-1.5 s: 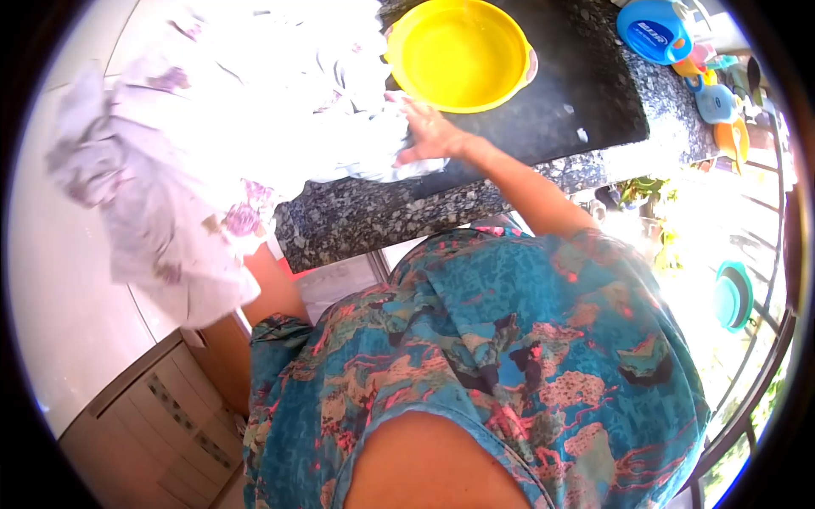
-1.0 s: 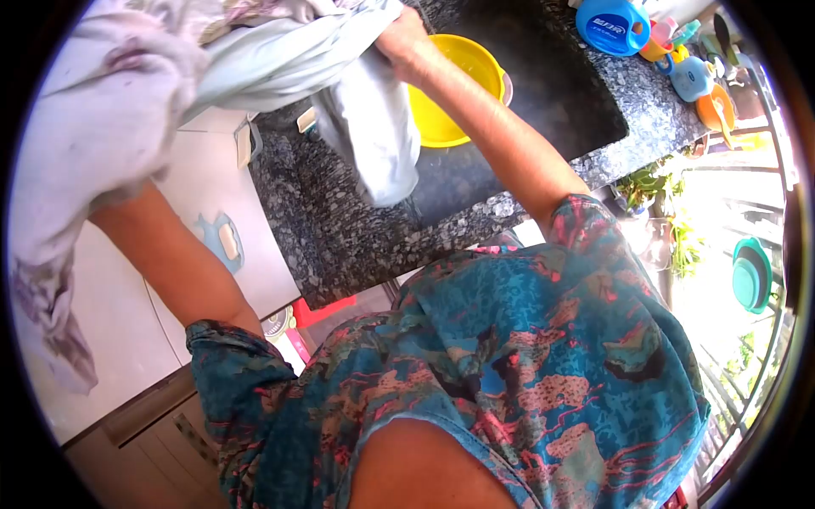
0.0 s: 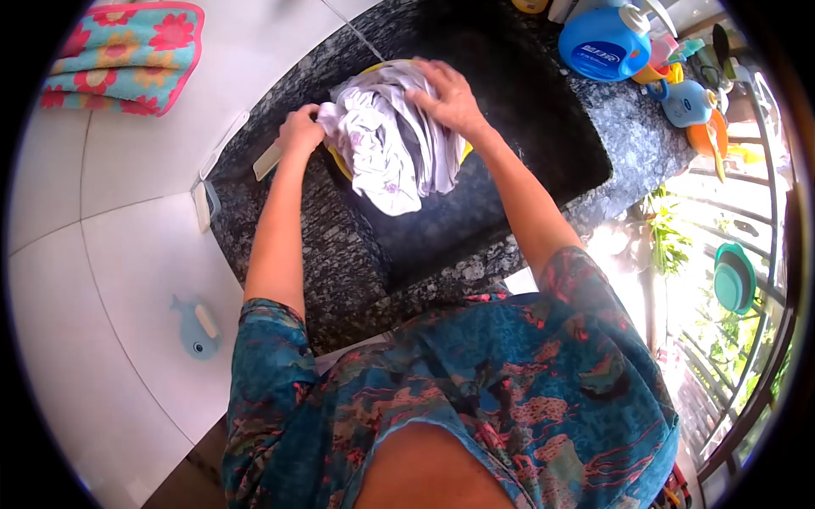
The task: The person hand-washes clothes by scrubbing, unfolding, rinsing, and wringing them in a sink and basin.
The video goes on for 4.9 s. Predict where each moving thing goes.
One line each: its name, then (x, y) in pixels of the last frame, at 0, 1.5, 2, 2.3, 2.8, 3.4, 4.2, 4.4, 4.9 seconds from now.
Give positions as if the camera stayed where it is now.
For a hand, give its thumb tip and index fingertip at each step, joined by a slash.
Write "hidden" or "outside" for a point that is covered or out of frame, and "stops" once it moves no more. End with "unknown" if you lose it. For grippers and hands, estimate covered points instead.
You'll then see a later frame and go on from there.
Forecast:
left hand: (331, 124)/(326, 109) (388, 133)/(361, 110) (369, 134)/(372, 139) (373, 138)/(365, 135) (367, 183)/(351, 167) (307, 250)/(303, 247) (330, 255)/(307, 257) stops
right hand: (416, 97)/(424, 66) (393, 98)/(397, 101) (391, 99)/(391, 97) (394, 107)/(392, 101) outside outside outside outside (384, 183)/(389, 178)

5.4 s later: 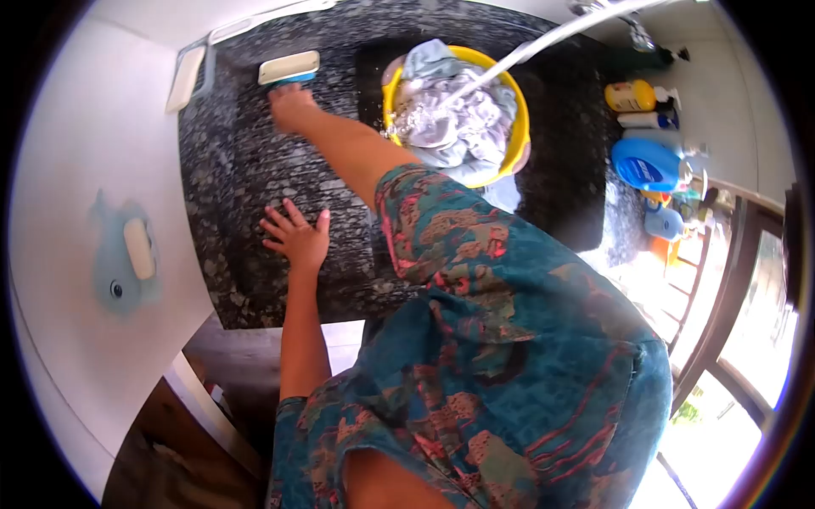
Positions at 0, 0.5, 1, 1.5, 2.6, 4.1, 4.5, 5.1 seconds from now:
pale lilac and grey floral cloth: (455, 112) (455, 112) (455, 112) (455, 112) (458, 114) (479, 120) (438, 119) (496, 129)
round metal drain strainer: (281, 93) (277, 91) (280, 107) (314, 161) (529, 83) (540, 87) stops
left hand: (325, 212)/(284, 202) (325, 213)/(284, 203) (325, 213)/(285, 202) (325, 211)/(284, 200) (458, 139)/(425, 112) (464, 121)/(453, 110) (442, 99)/(429, 102) (490, 98)/(487, 102)
right hand: (280, 116)/(277, 99) (280, 110)/(280, 99) (283, 121)/(280, 109) (317, 165)/(324, 142) (521, 84)/(532, 76) (513, 120)/(510, 102) (459, 82)/(461, 79) (519, 83)/(500, 88)

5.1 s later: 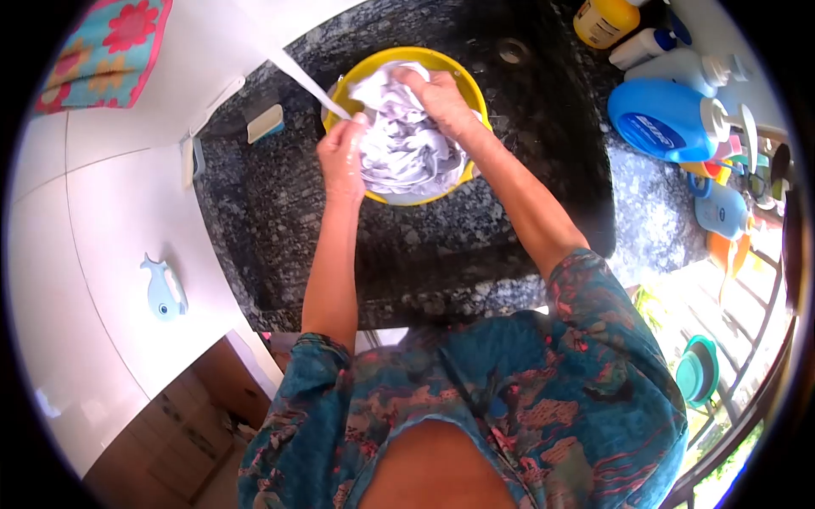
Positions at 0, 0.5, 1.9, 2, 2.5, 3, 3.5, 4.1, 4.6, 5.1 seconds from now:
pale lilac and grey floral cloth: (405, 137) (406, 119) (404, 151) (391, 163) (392, 149) (418, 122) (405, 122) (409, 122) (380, 191) (385, 196)
left hand: (356, 118)/(362, 121) (405, 146)/(387, 130) (377, 166)/(363, 156) (351, 147)/(353, 140) (352, 108)/(343, 91) (403, 139)/(385, 129) (405, 143)/(391, 139) (429, 165)/(429, 141) (315, 160)/(315, 135) unknown
right hand: (399, 78)/(398, 89) (408, 141)/(417, 119) (387, 136)/(383, 129) (375, 148)/(363, 138) (411, 132)/(384, 119) (410, 133)/(416, 117) (412, 91)/(412, 87) (472, 166)/(503, 125) (533, 16)/(524, 7) unknown

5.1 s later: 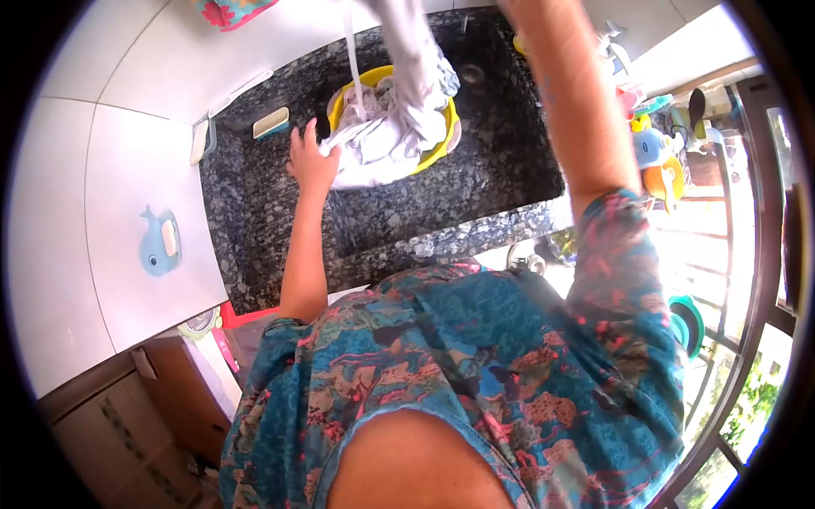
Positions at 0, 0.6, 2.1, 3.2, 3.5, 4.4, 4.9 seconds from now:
pale lilac and grey floral cloth: (401, 117) (402, 125) (473, 99) (413, 126) (421, 139) (383, 133) (408, 136)

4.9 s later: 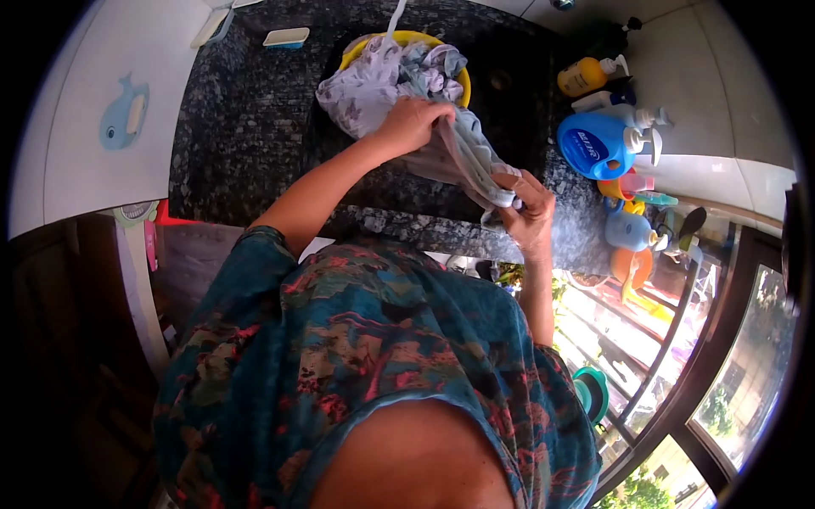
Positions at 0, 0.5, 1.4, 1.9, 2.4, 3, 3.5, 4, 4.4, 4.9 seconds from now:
pale lilac and grey floral cloth: (414, 108) (433, 115) (408, 111) (408, 104) (394, 94) (386, 86) (397, 3) outside (384, 87) (398, 89)
left hand: (429, 125)/(447, 121) (420, 29)/(422, 21) (333, 115)/(338, 101) (342, 90)/(360, 83) (341, 119)/(349, 106) (373, 126)/(378, 103) (342, 103)/(312, 43) (329, 18)/(334, 0) (378, 93)/(363, 46) (396, 93)/(380, 77)
right hand: (500, 196)/(498, 176) (536, 198)/(536, 183) (511, 165)/(511, 152) (437, 152)/(437, 95) (433, 126)/(428, 111) (376, 135)/(385, 102) unknown

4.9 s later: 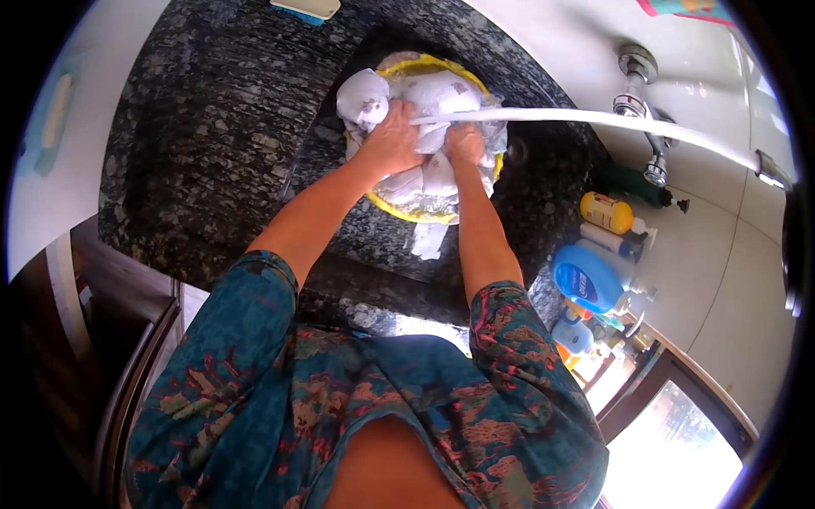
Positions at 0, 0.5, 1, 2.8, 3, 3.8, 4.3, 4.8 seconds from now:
pale lilac and grey floral cloth: (423, 140) (424, 138) (430, 142) hidden (392, 200) (381, 154) (378, 180) (339, 177)
left hand: (426, 159)/(413, 123) (438, 150)/(429, 102) (409, 181)/(424, 125) unknown
right hand: (449, 124)/(462, 124) (452, 129)/(462, 128) (435, 185)/(445, 166) unknown

